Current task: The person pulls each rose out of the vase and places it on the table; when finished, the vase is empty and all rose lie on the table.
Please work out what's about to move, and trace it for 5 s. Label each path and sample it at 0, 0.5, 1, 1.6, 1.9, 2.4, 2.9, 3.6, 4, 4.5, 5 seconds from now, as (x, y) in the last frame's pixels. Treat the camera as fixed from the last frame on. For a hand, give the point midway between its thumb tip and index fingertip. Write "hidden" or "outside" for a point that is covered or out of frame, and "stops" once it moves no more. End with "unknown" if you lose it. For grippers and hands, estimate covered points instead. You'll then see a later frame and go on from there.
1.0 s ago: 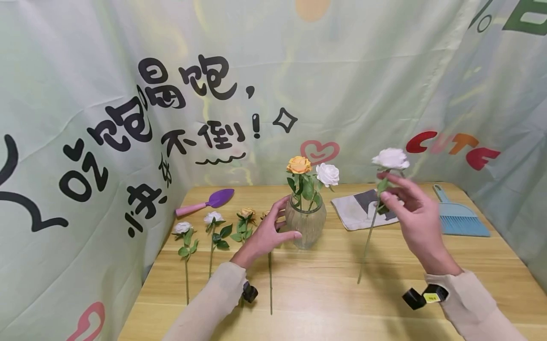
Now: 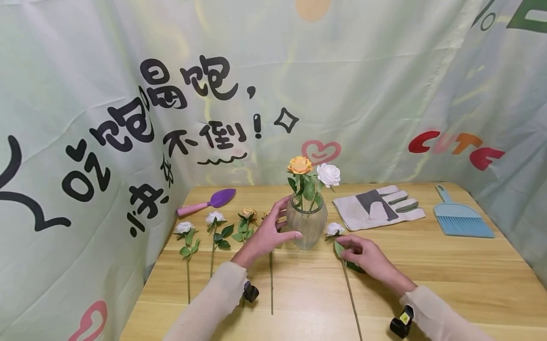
white rose: (320, 190) (320, 190) (320, 190) (320, 190) (320, 190) (320, 190) (320, 190) (315, 196) (306, 194) (311, 196) (334, 172)
right hand: (342, 248) (340, 248) (344, 246) (346, 254) (347, 252) (355, 223) (337, 215) (320, 208) (314, 204) (314, 201) (338, 173)

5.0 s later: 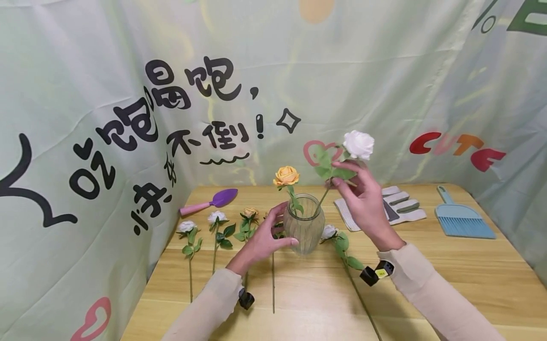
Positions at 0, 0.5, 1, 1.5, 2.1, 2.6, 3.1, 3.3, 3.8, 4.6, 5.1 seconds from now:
white rose: (337, 170) (423, 142) (415, 217) (403, 261) (402, 264) stops
orange rose: (293, 197) (293, 197) (293, 197) (293, 197) (293, 197) (293, 197) (293, 197) (293, 197) (296, 193) (308, 180) (343, 142)
right hand: (340, 173) (419, 147) (417, 211) (404, 255) (402, 259) (403, 214) (358, 188) (342, 186) (307, 204) (311, 186) (348, 141)

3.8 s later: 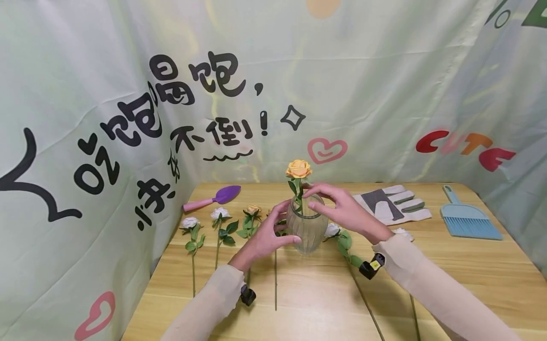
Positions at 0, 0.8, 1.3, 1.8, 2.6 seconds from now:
orange rose: (300, 191) (313, 178) (349, 140) (445, 105) (478, 224)
right hand: (311, 202) (315, 184) (354, 139) (442, 119) (479, 219)

